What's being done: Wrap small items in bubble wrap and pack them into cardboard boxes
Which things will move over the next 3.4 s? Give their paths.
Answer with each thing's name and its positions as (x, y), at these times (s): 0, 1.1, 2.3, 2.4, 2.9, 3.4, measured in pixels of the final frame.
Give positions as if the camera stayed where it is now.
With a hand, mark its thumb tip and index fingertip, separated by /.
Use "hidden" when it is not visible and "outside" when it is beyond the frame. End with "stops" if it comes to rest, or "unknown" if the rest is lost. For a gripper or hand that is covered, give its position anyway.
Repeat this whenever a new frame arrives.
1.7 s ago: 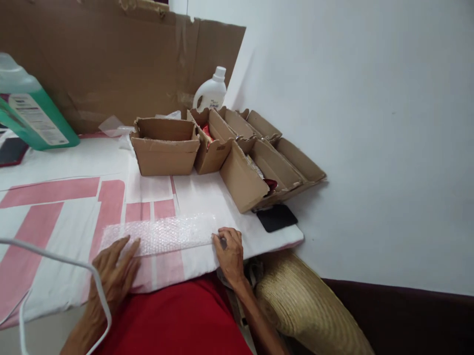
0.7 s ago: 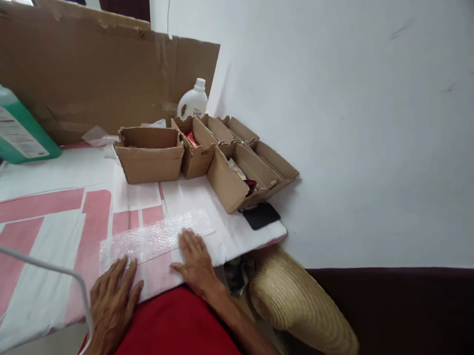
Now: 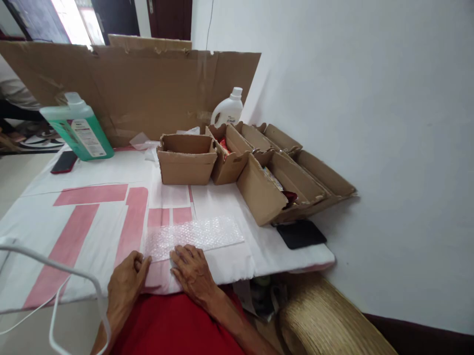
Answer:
clear bubble wrap sheet: (194, 237) (223, 230) (215, 226) (212, 231) (213, 230) (200, 147)
left hand: (151, 257)/(143, 268) (185, 240)/(173, 230) (205, 254)/(213, 240) (203, 249)/(208, 238) (200, 226)/(198, 216) (185, 153)/(181, 143)
right hand: (172, 269)/(169, 253) (196, 255)/(198, 243) (222, 225)/(224, 226) (221, 225)/(221, 223) (221, 227)/(225, 226) (212, 161)/(206, 159)

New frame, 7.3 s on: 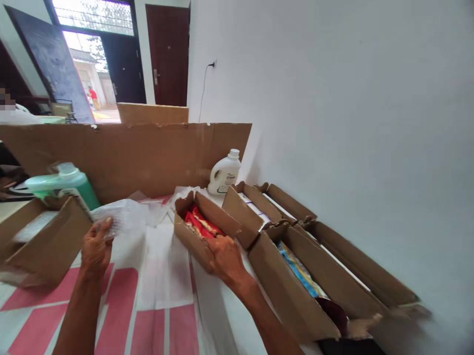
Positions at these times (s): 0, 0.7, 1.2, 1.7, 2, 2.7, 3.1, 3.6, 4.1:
cardboard box with red packets: (204, 231) (168, 247) stops
clear bubble wrap sheet: (124, 215) outside outside outside outside outside outside outside outside
left hand: (114, 218)/(112, 219) (81, 317)/(92, 311) outside outside/(176, 345) outside/(173, 339) outside outside outside outside
right hand: (208, 249)/(203, 247) outside/(153, 277) (191, 344)/(193, 348) outside/(161, 343) outside/(190, 315) outside outside outside outside

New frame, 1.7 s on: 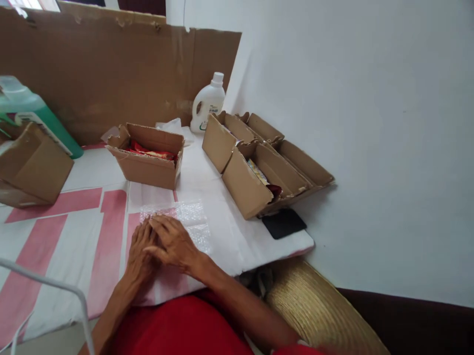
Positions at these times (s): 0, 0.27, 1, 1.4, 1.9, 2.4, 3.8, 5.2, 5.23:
clear bubble wrap sheet: (180, 226) (170, 232) (179, 268) (171, 253) (169, 248) (171, 245) (159, 248) (156, 223) (158, 215)
left hand: (161, 245)/(163, 225) (167, 249)/(160, 223) (138, 291)/(150, 278) (137, 280)/(139, 273) (139, 266)/(134, 267) (145, 279)/(149, 265) (157, 279)/(156, 264) (149, 225)/(153, 208) (146, 217)/(148, 198)
right hand: (147, 244)/(149, 220) (170, 238)/(174, 212) (211, 283)/(202, 258) (206, 245)/(208, 251) (204, 241)/(209, 247) (178, 262)/(175, 258) (175, 258)/(177, 268) (175, 221)/(172, 224) (177, 214)/(174, 217)

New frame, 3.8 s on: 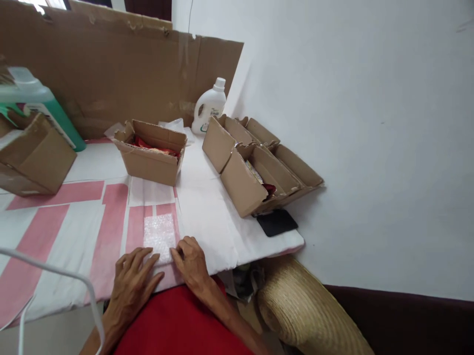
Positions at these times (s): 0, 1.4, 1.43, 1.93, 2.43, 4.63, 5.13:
cardboard box with red packets: (151, 153) (151, 153) (151, 153) (149, 153) (151, 151) (16, 232) (16, 227)
clear bubble wrap sheet: (160, 238) (159, 213) (162, 206) (146, 145) (154, 146) outside outside
left hand: (157, 267)/(157, 253) (152, 215)/(156, 200) (149, 207)/(152, 190) (141, 166)/(144, 155) (106, 146)/(118, 147) unknown
right hand: (174, 249)/(176, 258) (176, 213)/(173, 216) (179, 206)/(176, 209) (155, 150)/(156, 151) (190, 150)/(192, 146) (10, 171)/(11, 170) (0, 174)/(9, 170)

